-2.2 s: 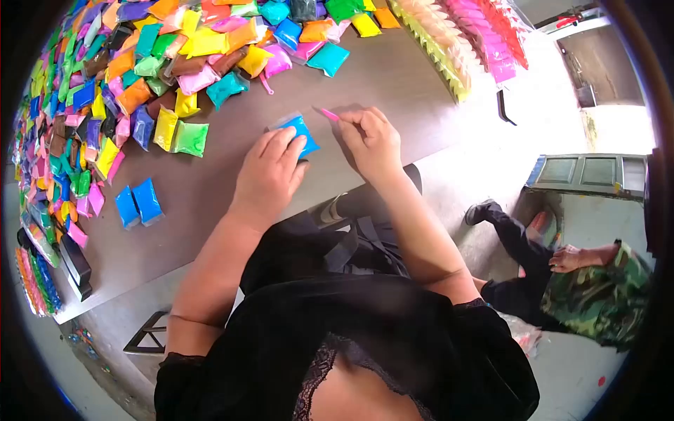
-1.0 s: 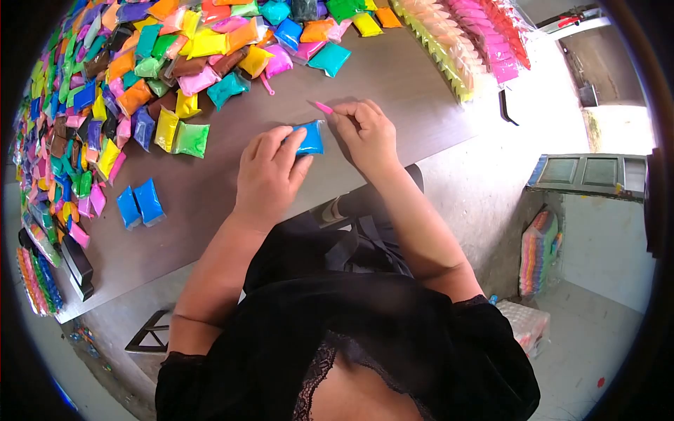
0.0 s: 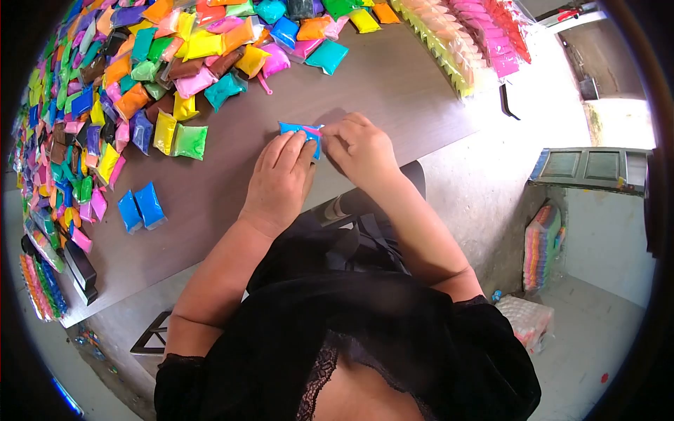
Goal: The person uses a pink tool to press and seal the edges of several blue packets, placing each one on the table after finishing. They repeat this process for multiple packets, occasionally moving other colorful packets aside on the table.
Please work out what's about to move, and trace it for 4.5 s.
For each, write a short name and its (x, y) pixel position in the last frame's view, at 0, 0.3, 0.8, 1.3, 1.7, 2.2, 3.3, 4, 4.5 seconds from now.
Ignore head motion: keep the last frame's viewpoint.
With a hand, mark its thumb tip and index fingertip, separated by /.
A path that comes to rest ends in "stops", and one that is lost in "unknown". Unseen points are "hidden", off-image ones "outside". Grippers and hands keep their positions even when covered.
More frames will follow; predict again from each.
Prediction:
pink plastic tool: (314, 132) (314, 128) (321, 169) (314, 120) (324, 108) (322, 111) (317, 104) (310, 109) (311, 106)
light blue clay packet: (302, 141) (302, 139) (295, 142) (294, 142) (295, 147) (288, 133) (282, 133) (281, 138) (287, 141)
left hand: (310, 169)/(312, 144) (309, 169)/(311, 144) (310, 175)/(312, 157) (305, 175)/(307, 159) (302, 163)/(298, 131) (282, 151)/(283, 131) (287, 160)/(289, 137) (288, 167)/(288, 142) (291, 168)/(286, 142)
right hand: (328, 139)/(327, 133) (328, 133)/(328, 128) (336, 173)/(336, 170) (328, 128)/(328, 123) (337, 119)/(339, 113) (337, 119)/(337, 115) (326, 113)/(328, 108) (320, 114)/(323, 111) (325, 116)/(322, 108)

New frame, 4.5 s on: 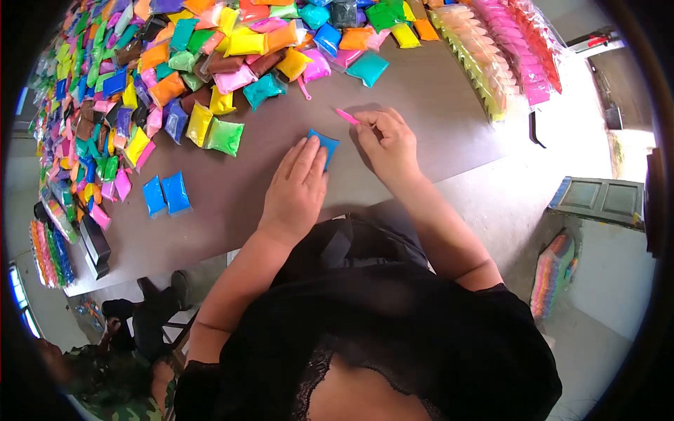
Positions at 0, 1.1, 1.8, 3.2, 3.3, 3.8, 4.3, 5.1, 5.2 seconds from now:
pink plastic tool: (349, 117) (274, 121) (275, 131) (274, 121) (274, 123) (273, 115) (275, 112) (272, 125) (273, 127)
light blue clay packet: (322, 148) (257, 142) (253, 156) (253, 159) (252, 160) (246, 153) (242, 156) (260, 157) (261, 161)
left hand: (323, 175)/(321, 150) (262, 150)/(257, 131) (246, 154)/(251, 147) (263, 162)/(255, 150) (265, 165)/(252, 150) (221, 164)/(227, 140) (255, 154)/(248, 138) (259, 155)/(257, 141) (256, 156)/(256, 144)
right hand: (361, 128)/(359, 120) (277, 145)/(273, 133) (274, 156)/(266, 150) (272, 145)/(268, 143) (272, 146)/(268, 145) (270, 142)/(267, 140) (268, 139)/(261, 132) (269, 147)/(267, 144) (270, 149)/(268, 147)

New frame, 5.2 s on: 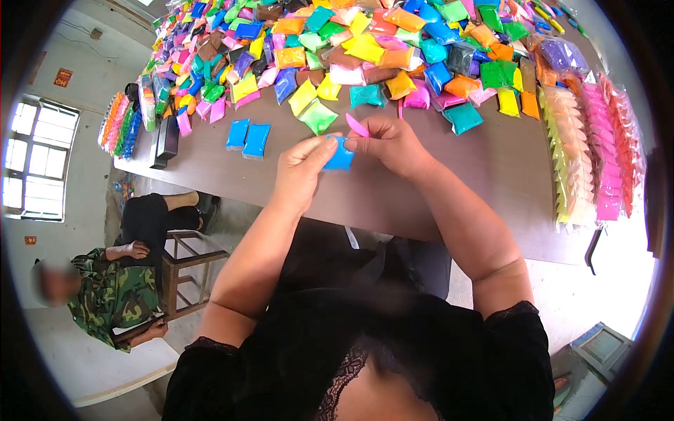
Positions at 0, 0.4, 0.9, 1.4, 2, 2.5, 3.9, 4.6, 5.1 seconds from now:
pink plastic tool: (358, 126) (360, 119) (361, 121) (369, 112) (372, 111) (373, 109) (360, 129) (370, 127) (367, 130)
light blue clay packet: (338, 153) (332, 140) (340, 145) (287, 142) (299, 152) (260, 147) stops
left hand: (332, 141)/(338, 134) (342, 151)/(343, 141) (343, 152)/(345, 131) (285, 155)/(271, 127) (311, 168)/(299, 134) (249, 123)/(233, 102) (227, 134)/(208, 127) (183, 114)/(179, 111) (189, 113)/(182, 114)
right hand: (347, 143)/(347, 142) (348, 139)/(345, 133) (349, 142)/(345, 136) (354, 125)/(354, 125) (356, 122)/(357, 128) (359, 123)/(358, 126) (355, 139)/(357, 133) stops

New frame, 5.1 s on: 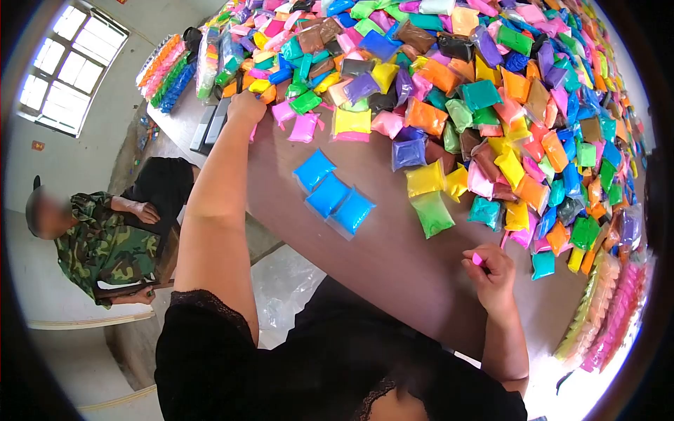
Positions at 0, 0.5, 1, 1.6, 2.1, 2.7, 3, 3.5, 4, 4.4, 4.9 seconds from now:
pink plastic tool: (477, 259) (478, 258) (473, 257) (469, 264) (486, 273) (461, 306) (450, 301) (447, 314) (465, 307) (460, 295) (469, 314)
dark blue clay packet: (253, 87) (251, 74) (374, 189) (463, 307) (451, 324) (440, 334) (436, 327) (439, 329) (442, 328) stops
left hand: (260, 102)/(249, 98) (246, 68)/(251, 63) (376, 180)/(378, 151) (455, 291)/(463, 236) (453, 297)/(455, 274) (435, 309)/(444, 312) (432, 308)/(440, 308) (432, 303)/(440, 303) (431, 303)/(438, 305) (435, 308)/(439, 309) (436, 304)/(456, 299)
right hand: (465, 261)/(469, 255) (467, 263)/(470, 256) (464, 262)/(470, 256) (452, 287)/(454, 268) (475, 287)/(471, 278) (467, 314)/(470, 311) (463, 309)/(466, 307) (459, 317)/(461, 314) (463, 319)/(464, 316) (466, 307)/(469, 303) (453, 320)/(466, 306)

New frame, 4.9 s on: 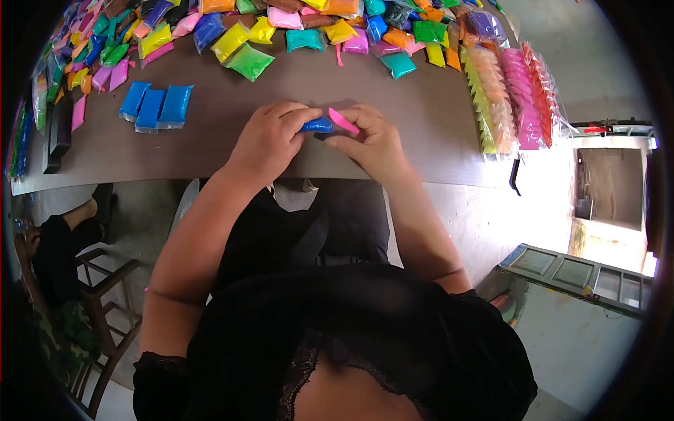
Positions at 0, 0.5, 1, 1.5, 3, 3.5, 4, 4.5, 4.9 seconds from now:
pink plastic tool: (343, 121) (322, 126) (337, 104) (343, 96) (373, 133) (347, 93) (303, 73) (325, 48) (327, 58)
dark blue clay packet: (316, 125) (298, 134) (298, 129) (301, 129) (318, 141) (315, 123) (284, 102) (295, 81) (295, 92)
left hand: (302, 136)/(316, 112) (287, 129)/(282, 110) (288, 159)/(300, 137) (301, 148)/(304, 119) (316, 165)/(322, 140) (310, 117)/(314, 106) (285, 92)/(284, 90) (289, 68)/(290, 67) (287, 80)/(289, 81)
right hand: (331, 138)/(334, 116) (318, 136)/(330, 133) (342, 115)/(340, 107) (336, 111)/(336, 96) (379, 142)/(375, 133) (333, 114)/(332, 107) (297, 87)/(291, 86) (316, 63)/(314, 73) (320, 73)/(313, 81)

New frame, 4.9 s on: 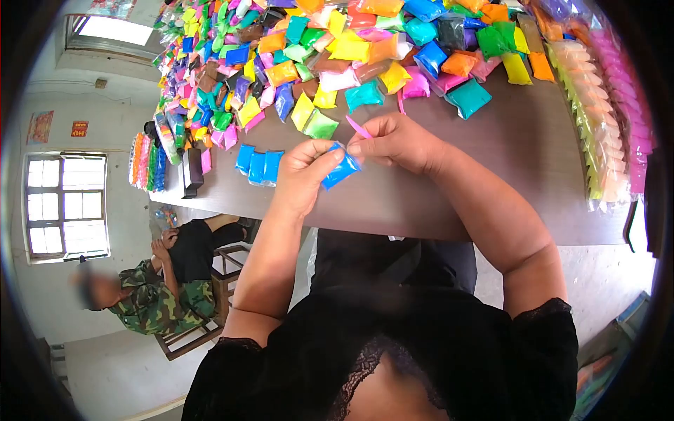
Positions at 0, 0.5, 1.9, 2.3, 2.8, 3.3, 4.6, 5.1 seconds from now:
pink plastic tool: (359, 128) (357, 131) (347, 141) (350, 152) (370, 171) (430, 159) (388, 184) (379, 188)
dark blue clay packet: (339, 166) (340, 168) (335, 173) (341, 186) (358, 193) (369, 201) stops
left hand: (335, 153)/(339, 152) (337, 156)/(340, 151) (338, 167)/(334, 160) (341, 176)/(335, 165) (364, 202)/(365, 177) (373, 213)/(372, 191) (377, 215)/(377, 200) (369, 215)/(375, 202)
right hand: (351, 148)/(352, 154) (348, 150)/(349, 153) (347, 157)/(352, 153) (355, 176)/(362, 168) (381, 191)/(387, 184) (423, 174)/(435, 164) (398, 187)/(397, 181) (397, 190)/(389, 184)

